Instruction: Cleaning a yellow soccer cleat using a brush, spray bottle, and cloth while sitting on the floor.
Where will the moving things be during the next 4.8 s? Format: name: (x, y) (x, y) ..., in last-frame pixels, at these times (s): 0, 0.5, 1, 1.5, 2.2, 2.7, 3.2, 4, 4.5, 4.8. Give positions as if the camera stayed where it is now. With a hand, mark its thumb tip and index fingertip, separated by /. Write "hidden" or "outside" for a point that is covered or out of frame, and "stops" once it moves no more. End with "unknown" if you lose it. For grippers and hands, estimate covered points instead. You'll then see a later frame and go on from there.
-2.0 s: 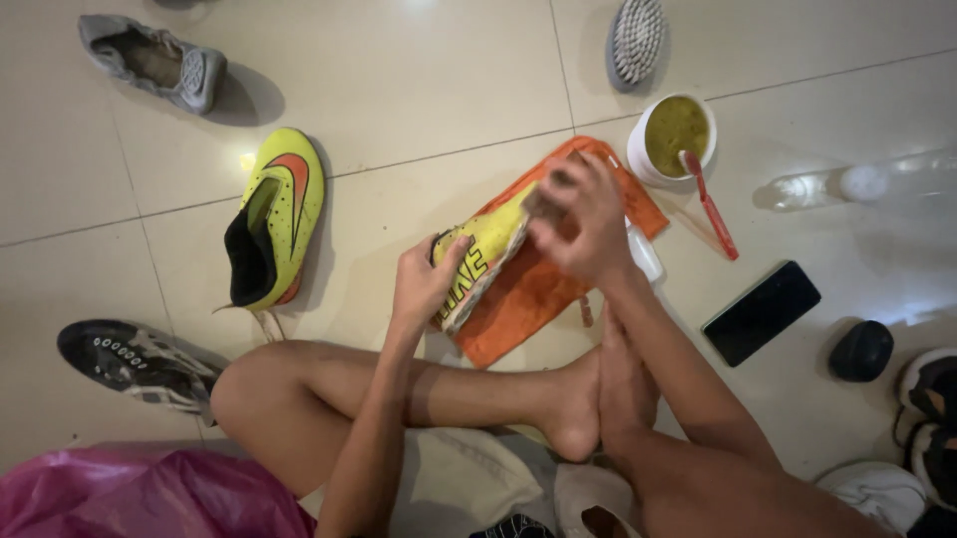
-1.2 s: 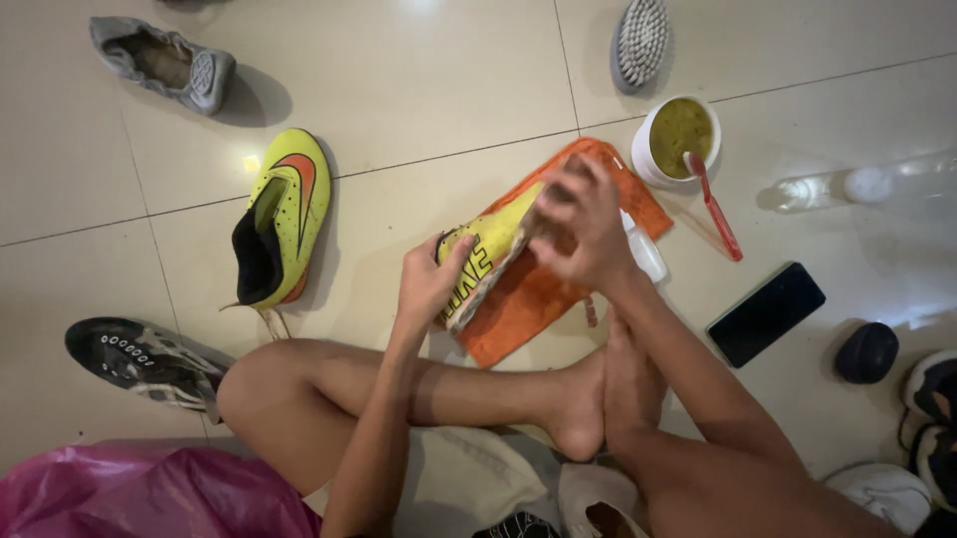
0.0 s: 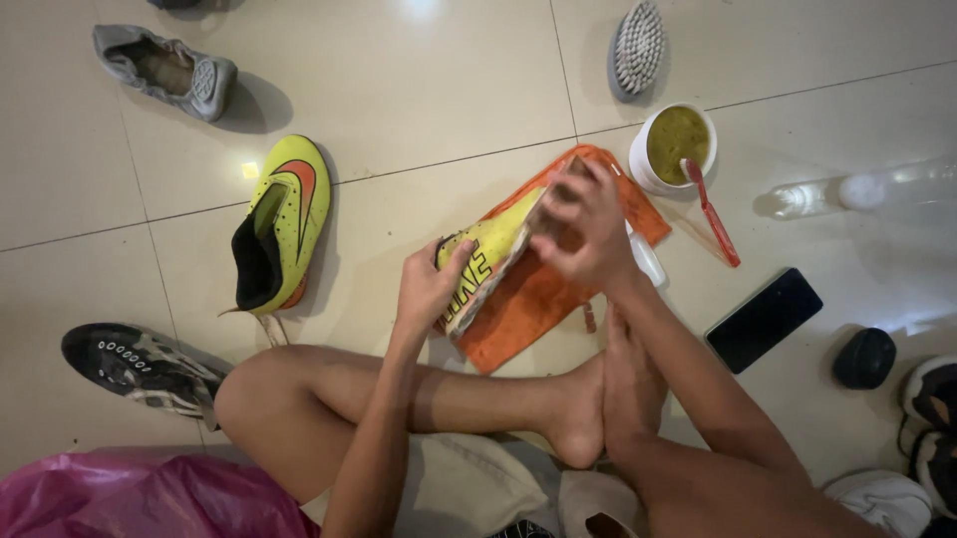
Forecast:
brown wooden scrub brush: (559, 206) (546, 229) (551, 221) (562, 206) (542, 232) (545, 225) (556, 213) (538, 247) (537, 249) (551, 229)
right hand: (527, 243)/(537, 206) (514, 271)/(518, 239) (517, 264)/(521, 231) (528, 246)/(537, 211) (514, 272)/(515, 243) (515, 267)/(520, 235) (519, 253)/(528, 221) (511, 277)/(510, 259) (507, 279)/(509, 262) (517, 266)/(522, 243)

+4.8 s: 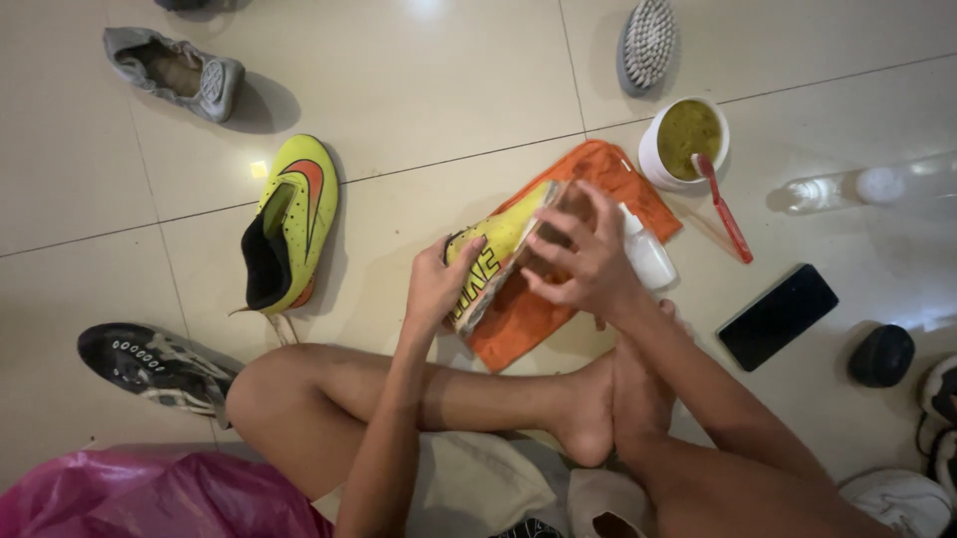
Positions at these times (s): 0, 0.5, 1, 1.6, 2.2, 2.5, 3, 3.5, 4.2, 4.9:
yellow Nike soccer cleat: (498, 254) (496, 253) (499, 252) (512, 248) stops
brown wooden scrub brush: (556, 229) (556, 219) (554, 238) (579, 214) (569, 235) (593, 191) (570, 221) (571, 203) (558, 247) (570, 235)
left hand: (486, 245)/(471, 251) (483, 243)/(473, 254) (485, 243)/(475, 258) (497, 234)/(485, 246) (497, 233)/(485, 247) (497, 236)/(486, 248) (502, 236)/(489, 246) (504, 236)/(489, 247) (504, 236)/(489, 252) (505, 235)/(488, 241)
right hand: (523, 266)/(527, 244) (521, 259)/(525, 235) (513, 271)/(518, 247) (534, 246)/(546, 219) (540, 268)/(540, 243) (579, 215)/(582, 186) (541, 255)/(544, 220) (537, 245)/(543, 216) (527, 283)/(530, 253) (532, 268)/(543, 242)

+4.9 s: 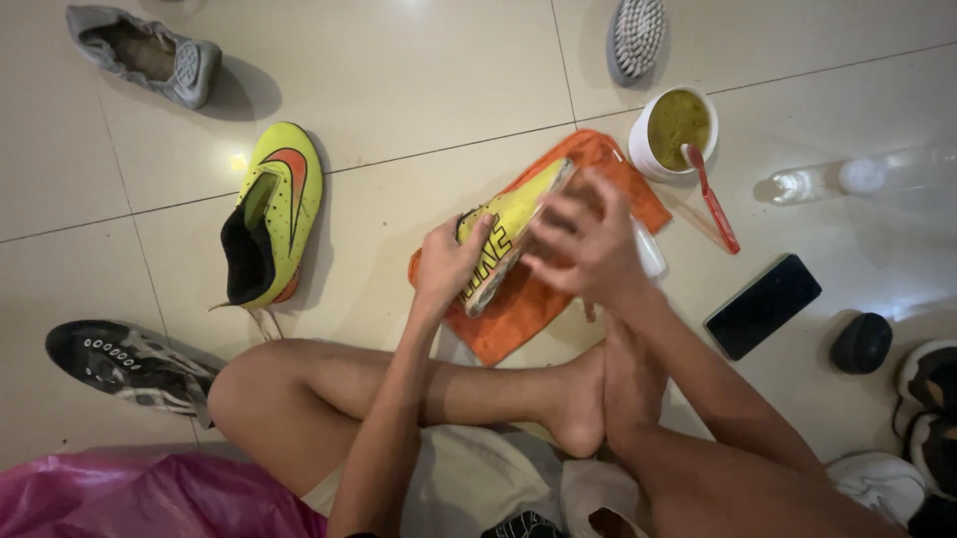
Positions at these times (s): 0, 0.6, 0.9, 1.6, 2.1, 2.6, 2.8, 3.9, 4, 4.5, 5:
yellow Nike soccer cleat: (504, 233) (499, 232) (499, 234) (501, 230) (503, 213) (507, 201) (502, 207) (516, 203) stops
brown wooden scrub brush: (559, 218) (542, 239) (541, 242) (546, 233) (536, 231) (540, 206) (548, 198) (558, 202) (556, 205) (564, 196) (565, 186)
left hand: (493, 219)/(475, 226) (488, 219)/(476, 231) (490, 218)/(476, 234) (490, 215)/(476, 224) (484, 205)/(473, 209) (473, 199)/(463, 214) (478, 200)/(467, 216) (494, 203)/(474, 215) stops
right hand: (521, 252)/(533, 226) (509, 266)/(514, 241) (508, 267)/(513, 242) (511, 268)/(516, 238) (512, 269)/(513, 235) (514, 253)/(518, 214) (521, 239)/(527, 201) (533, 232)/(532, 200) (533, 235)/(532, 206) (541, 231)/(539, 196) (533, 226)/(540, 197)

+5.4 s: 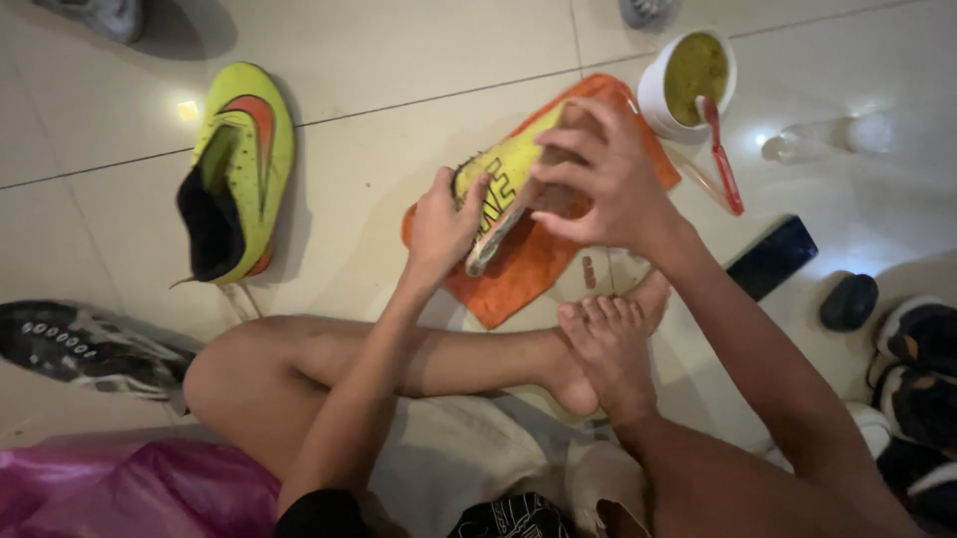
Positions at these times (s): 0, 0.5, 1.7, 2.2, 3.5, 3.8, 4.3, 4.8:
brown wooden scrub brush: (562, 160) (590, 95) (590, 100) (590, 86) (545, 189) (552, 184) (561, 172) (552, 185)
right hand: (539, 205)/(541, 167) (599, 100)/(592, 77) (567, 150)/(573, 114) (565, 135)/(575, 96) (509, 225)/(515, 190) (512, 223)/(519, 195) (517, 208)/(529, 183) (512, 214)/(522, 188)

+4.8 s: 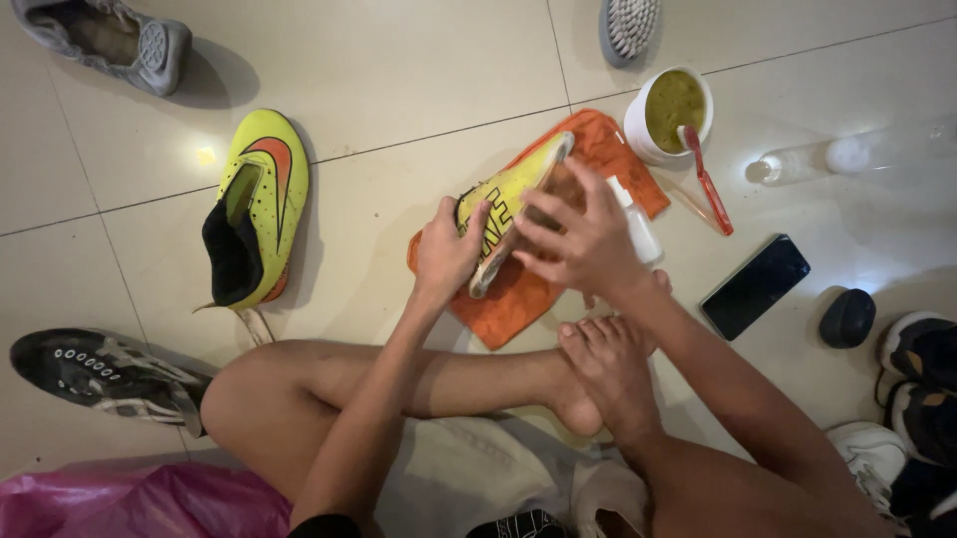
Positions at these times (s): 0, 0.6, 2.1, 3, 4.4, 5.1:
brown wooden scrub brush: (549, 214) (530, 240) (532, 261) (531, 253) (537, 253) (513, 281)
right hand: (512, 242)/(521, 217) (496, 273)/(502, 243) (498, 301)/(501, 270) (499, 293)/(503, 262) (510, 294)/(511, 264) (485, 318)/(489, 287)

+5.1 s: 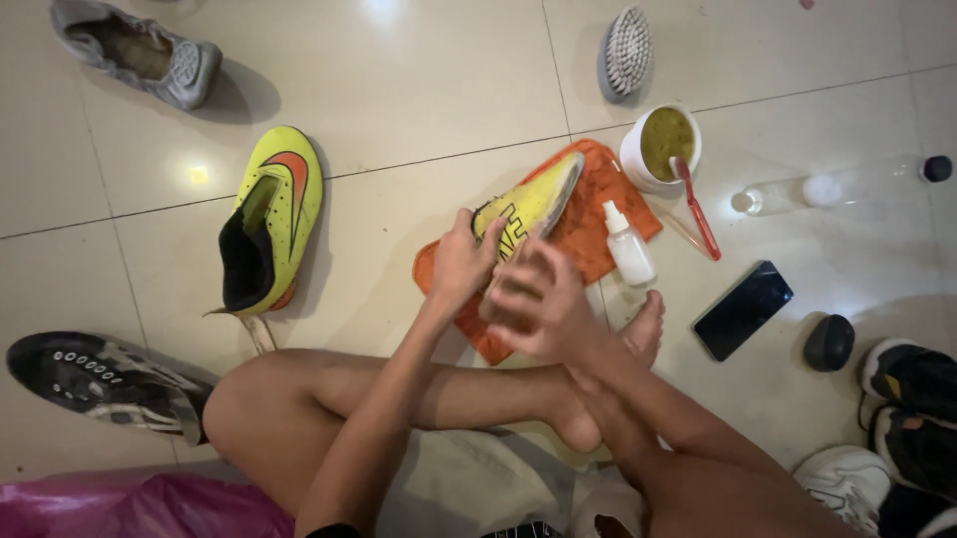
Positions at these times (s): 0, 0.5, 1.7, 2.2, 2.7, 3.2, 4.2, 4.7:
brown wooden scrub brush: (516, 291) (511, 299) (511, 290) (511, 286) (503, 282) (492, 276) stops
right hand: (488, 328)/(493, 297) (484, 335)/(483, 312) (481, 329)/(475, 313) (484, 325)/(480, 311) (482, 316)/(475, 307) (475, 313)/(466, 305) (475, 329)/(463, 310) (471, 328)/(461, 309)

